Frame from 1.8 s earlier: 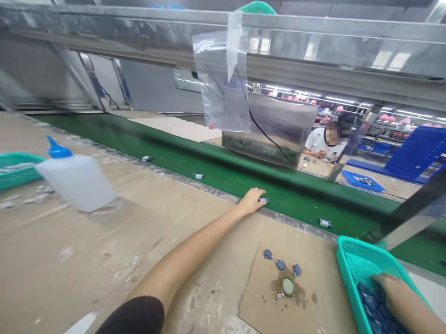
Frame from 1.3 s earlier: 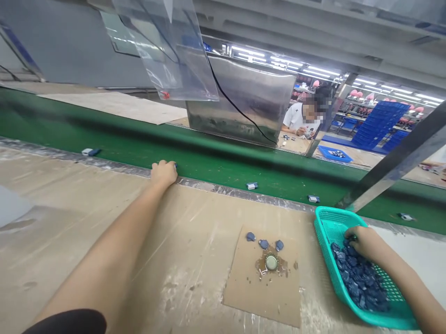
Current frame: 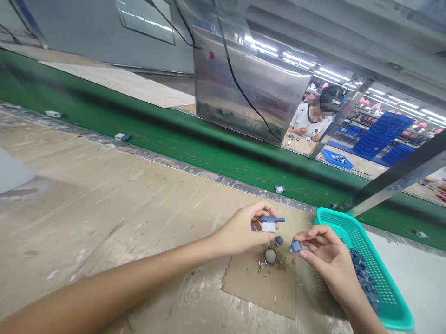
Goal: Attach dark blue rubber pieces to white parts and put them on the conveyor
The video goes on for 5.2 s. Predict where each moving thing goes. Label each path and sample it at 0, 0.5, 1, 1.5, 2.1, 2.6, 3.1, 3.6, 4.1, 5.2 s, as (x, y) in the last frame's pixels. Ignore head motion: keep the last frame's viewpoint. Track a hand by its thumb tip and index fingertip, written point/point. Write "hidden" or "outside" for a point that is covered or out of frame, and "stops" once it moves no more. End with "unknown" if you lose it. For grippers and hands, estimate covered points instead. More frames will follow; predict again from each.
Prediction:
white and blue part: (269, 225) (280, 246) (288, 254) (294, 254) (263, 179) stops
white and blue part: (122, 137) (122, 137) (122, 137) (122, 137) (122, 137) (203, 154) (272, 197) (287, 238) (291, 248) (253, 178)
dark blue rubber piece: (295, 247) (297, 245) (296, 256) (300, 254) (267, 181) stops
dark blue rubber piece: hidden hidden hidden hidden hidden (321, 238) (275, 255) (305, 242) (300, 248) (254, 178)
left hand: (276, 238)/(276, 219) (281, 258)/(283, 240) (279, 254)/(293, 244) (283, 247)/(297, 245) (224, 166)/(224, 156) (195, 148)/(200, 147) (267, 205)/(274, 192) (283, 248)/(291, 230) (286, 255)/(296, 240) (243, 180)/(250, 174)
right hand: (300, 250)/(309, 240) (299, 250)/(315, 243) (301, 257)/(302, 244) (295, 263)/(293, 233) (344, 246)/(336, 246) (320, 240)/(319, 241) (282, 259)/(266, 259) (310, 244)/(321, 242) (303, 251)/(313, 247) (336, 242)/(332, 220)

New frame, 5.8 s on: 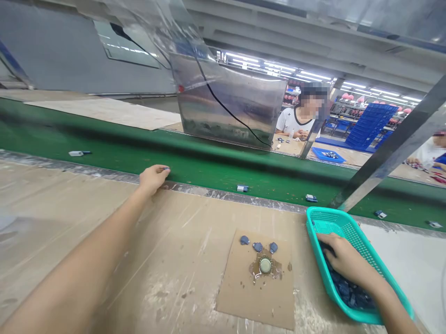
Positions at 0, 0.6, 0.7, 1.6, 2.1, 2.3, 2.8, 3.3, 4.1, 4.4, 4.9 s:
white and blue part: (165, 191) (257, 215) (254, 214) (250, 237) (246, 240) (255, 253) (258, 262) (274, 292) (239, 189) stops
white and blue part: (77, 153) (77, 153) (77, 153) (77, 153) (77, 153) (77, 153) (77, 153) (77, 153) (77, 153) (170, 172) (230, 197)
dark blue rubber piece: hidden (327, 239) (329, 238) (267, 266) (264, 259) (276, 250) (271, 258) (287, 290) (244, 187) stops
dark blue rubber piece: hidden hidden hidden hidden hidden hidden hidden hidden hidden (325, 239) (291, 254)
left hand: (173, 171)/(174, 172) (258, 224)/(261, 205) (256, 221)/(257, 203) (267, 242)/(269, 224) (263, 246)/(267, 230) (268, 260)/(271, 243) (271, 267)/(279, 251) (277, 288)/(297, 279) (190, 178)/(192, 165) (170, 180)/(177, 172) (241, 194)/(242, 186)
right hand: (327, 249)/(308, 240) (328, 244)/(324, 241) (329, 239)/(328, 237) (275, 267)/(271, 260) (280, 259)/(276, 264) (291, 248)/(304, 253) (286, 255)/(298, 260) (301, 293)/(286, 259) (336, 252)/(319, 251) (329, 242)/(316, 241) (295, 256)/(291, 253)

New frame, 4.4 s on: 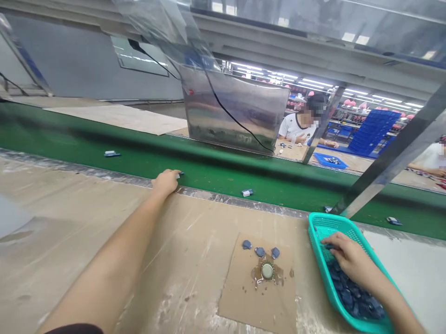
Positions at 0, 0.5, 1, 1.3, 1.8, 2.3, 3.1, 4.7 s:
white and blue part: (178, 175) (234, 204) (248, 232) (254, 251) (261, 263) (267, 285) (237, 198) (237, 198)
white and blue part: (111, 153) (111, 153) (111, 153) (111, 153) (111, 153) (111, 153) (111, 153) (162, 159)
dark blue rubber piece: (328, 246) (291, 260) (263, 269) (281, 252) (277, 259) (283, 285) (240, 199) (240, 199)
left hand: (176, 183)/(183, 175) (244, 198)/(245, 190) (265, 237)/(268, 223) (269, 262)/(271, 246) (273, 273)/(276, 261) (273, 285)/(284, 280) (226, 185)/(228, 175) (212, 164)/(210, 155)
right hand: (331, 249)/(318, 247) (296, 261)/(293, 258) (276, 270)/(267, 280) (290, 254)/(299, 254) (286, 261)/(297, 263) (294, 283)/(281, 258) (343, 262)/(331, 255) (319, 243)/(319, 239)

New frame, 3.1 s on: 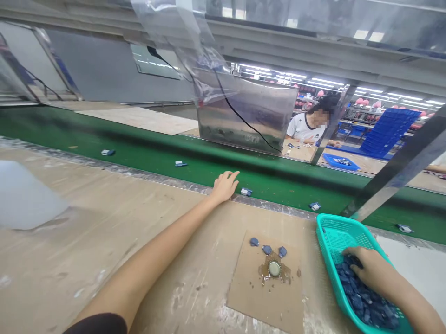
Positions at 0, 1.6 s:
white and blue part: (180, 164) (214, 158)
left hand: (234, 183)/(236, 173) (222, 162)/(220, 154)
right hand: (352, 265)/(339, 257) (327, 243)/(326, 240)

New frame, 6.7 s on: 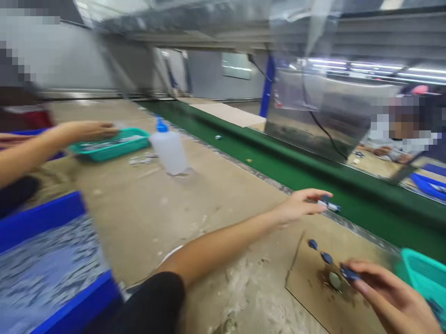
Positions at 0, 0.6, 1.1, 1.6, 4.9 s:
white and blue part: (323, 201) (340, 235) (352, 265) (358, 276) (340, 205)
white and blue part: (218, 137) (218, 137) (218, 137) (218, 137) (326, 213)
dark blue rubber piece: (349, 274) (343, 280) (365, 270) (368, 285) (346, 206)
left hand: (329, 209)/(334, 196) (343, 252)/(344, 230) (349, 277)/(357, 265) (351, 283)/(365, 272) (344, 217)/(342, 217)
right hand: (354, 283)/(350, 271) (355, 284)/(339, 279) (373, 275)/(393, 284) (381, 283)/(378, 274) (414, 295)/(413, 299)

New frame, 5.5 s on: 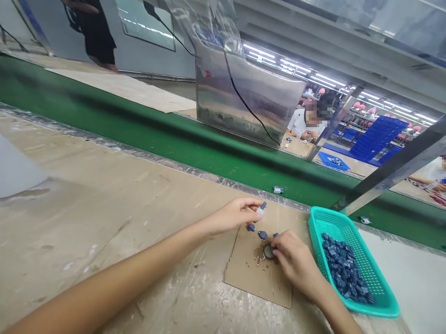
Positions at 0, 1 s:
white and blue part: (261, 211) (271, 243)
dark blue rubber piece: (272, 248) (282, 241)
left hand: (264, 217)/(267, 208) (272, 254)/(275, 244)
right hand: (279, 250)/(273, 254) (286, 243)/(298, 239)

